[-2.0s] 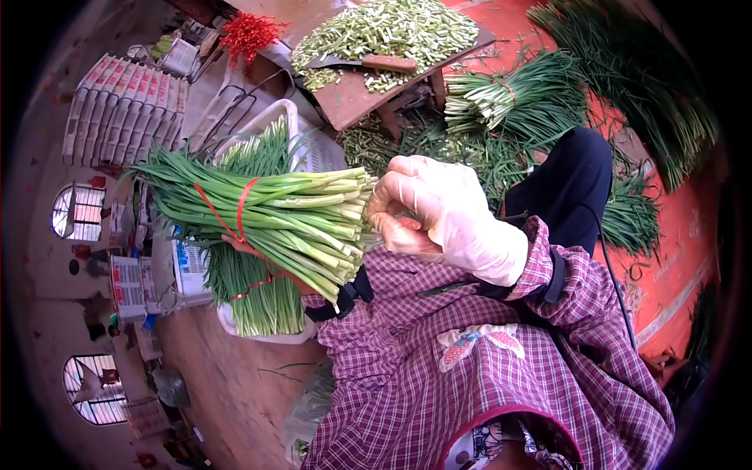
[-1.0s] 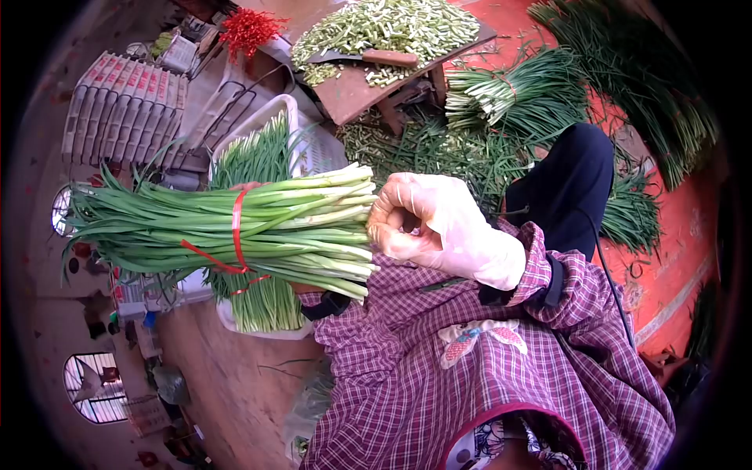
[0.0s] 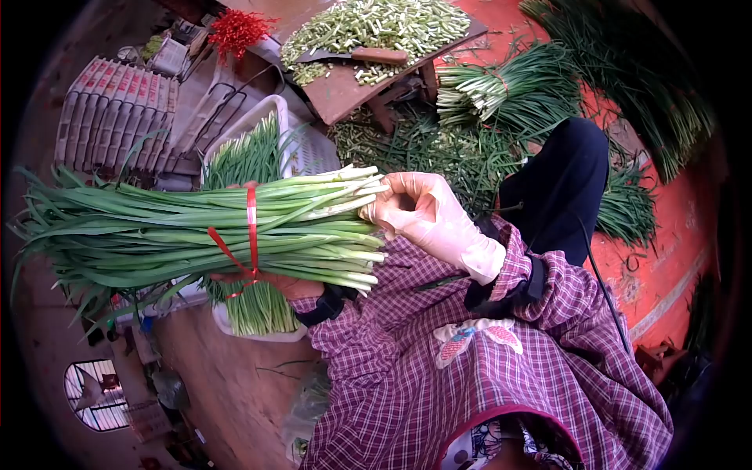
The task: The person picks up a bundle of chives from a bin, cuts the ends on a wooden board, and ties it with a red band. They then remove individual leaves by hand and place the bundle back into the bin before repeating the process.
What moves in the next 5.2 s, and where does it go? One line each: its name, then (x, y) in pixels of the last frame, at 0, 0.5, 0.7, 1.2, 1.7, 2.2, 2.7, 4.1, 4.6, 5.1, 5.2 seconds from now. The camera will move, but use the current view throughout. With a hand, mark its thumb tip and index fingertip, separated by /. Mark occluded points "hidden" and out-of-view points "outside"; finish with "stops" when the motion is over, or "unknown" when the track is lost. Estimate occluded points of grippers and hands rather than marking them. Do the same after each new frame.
chive bundle tied with a red band: (223, 230) hidden hidden hidden (238, 188) (157, 225) (163, 251) (219, 270) (210, 260) stops
right hand: (368, 211)/(372, 211) (414, 172)/(411, 165) (392, 227)/(373, 212) (378, 204)/(379, 183) (384, 241)/(371, 225) (396, 196)/(388, 184) (355, 215)/(348, 212) (351, 203)/(351, 200) (383, 157)/(383, 154) (417, 128)/(427, 129) (449, 110)/(441, 93)

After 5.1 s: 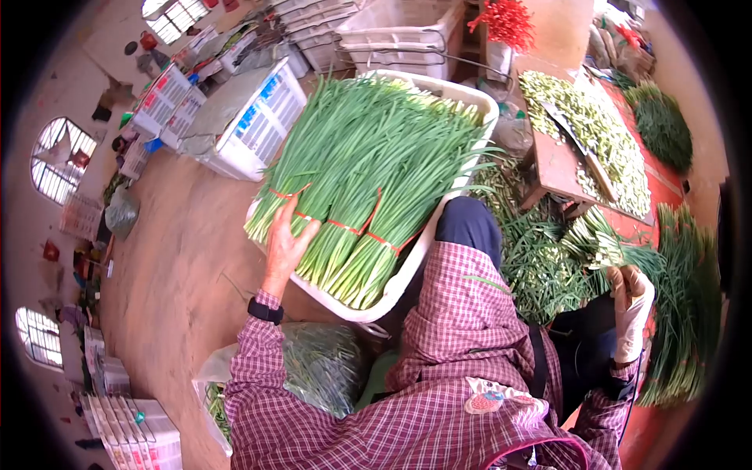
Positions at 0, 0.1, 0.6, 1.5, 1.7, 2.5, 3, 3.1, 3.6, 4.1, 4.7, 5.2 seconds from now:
left hand: (316, 222)/(291, 194) (351, 227)/(320, 191) (410, 285)/(384, 243) (448, 176)/(438, 148) (450, 179)/(440, 151) (422, 271)/(409, 229) (402, 304)/(396, 266) (401, 306)/(395, 270) (396, 317)/(395, 279) (383, 263)/(379, 230) (321, 129)/(293, 134) (328, 132)/(296, 130)
right hand: (614, 268)/(615, 272) (633, 277)/(638, 264) (635, 237)/(639, 213) (452, 125)/(449, 124) (447, 127)/(450, 128) (529, 177)/(520, 176) (400, 103)/(399, 106) (389, 108)/(391, 112) (492, 51)/(484, 54) (382, 79)/(385, 87) (464, 55)/(460, 59) (345, 83)/(347, 85)

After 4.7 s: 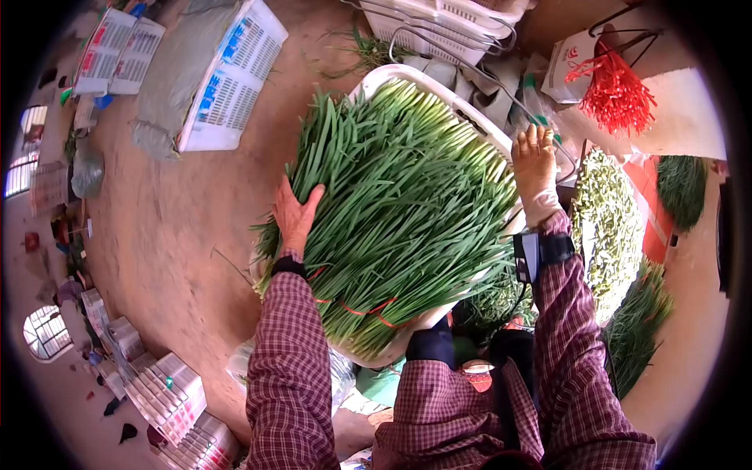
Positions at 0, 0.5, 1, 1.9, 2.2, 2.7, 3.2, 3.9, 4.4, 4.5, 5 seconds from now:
left hand: (322, 185)/(282, 171) (332, 190)/(287, 176) (336, 185)/(290, 178) (354, 174)/(303, 166) (354, 175)/(303, 167) unknown
right hand: (544, 131)/(534, 121) (363, 151)/(365, 145) (409, 78)/(402, 76) (387, 91)/(381, 86) (374, 123)/(374, 121) (411, 67)/(405, 67) (379, 130)/(380, 130) (367, 63)/(363, 57) (325, 91)/(336, 93) (323, 95)/(332, 95) (293, 95)/(286, 86)

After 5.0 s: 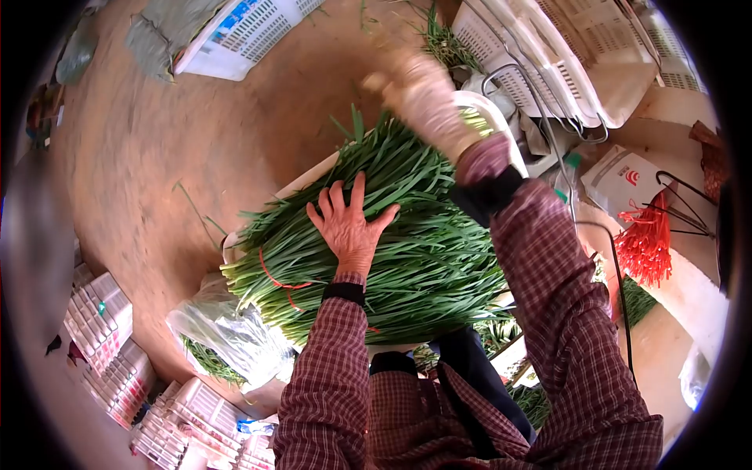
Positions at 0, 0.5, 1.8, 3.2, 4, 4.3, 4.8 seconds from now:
chive bundle tied with a red band: (331, 214) (315, 222) (324, 222) (338, 208) (340, 204) (337, 200) (343, 199)
left hand: (396, 203)/(358, 171) (298, 233)/(279, 217) (271, 232)/(271, 227) (357, 190)/(341, 164) (366, 182)/(354, 155) (372, 187)/(359, 160) (383, 193)/(369, 167)
right hand: (372, 79)/(367, 61) (341, 180)/(338, 164) (357, 168)/(356, 159) (369, 166)/(370, 149) (401, 169)/(403, 145) (390, 238)/(388, 214) (398, 228)/(396, 208)

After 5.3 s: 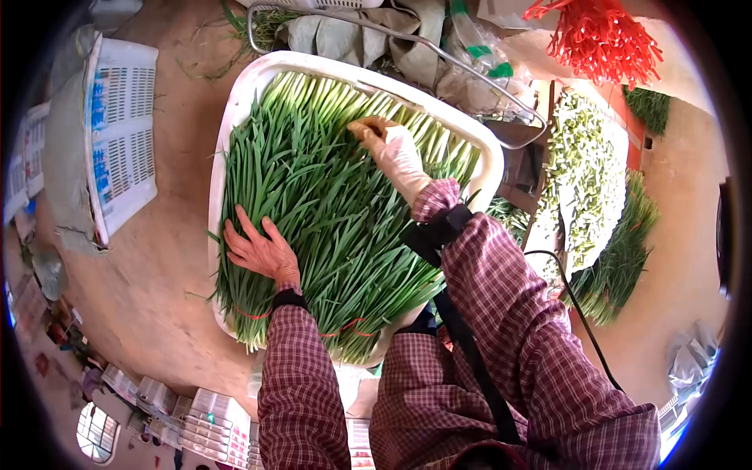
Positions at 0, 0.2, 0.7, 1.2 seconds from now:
left hand: (264, 214)/(237, 204) (264, 214)/(238, 204) (263, 212)/(236, 203) (302, 250)/(273, 225)
right hand: (354, 125)/(352, 124) (330, 136)/(332, 137) (446, 164)/(432, 165) (499, 265)/(495, 257)

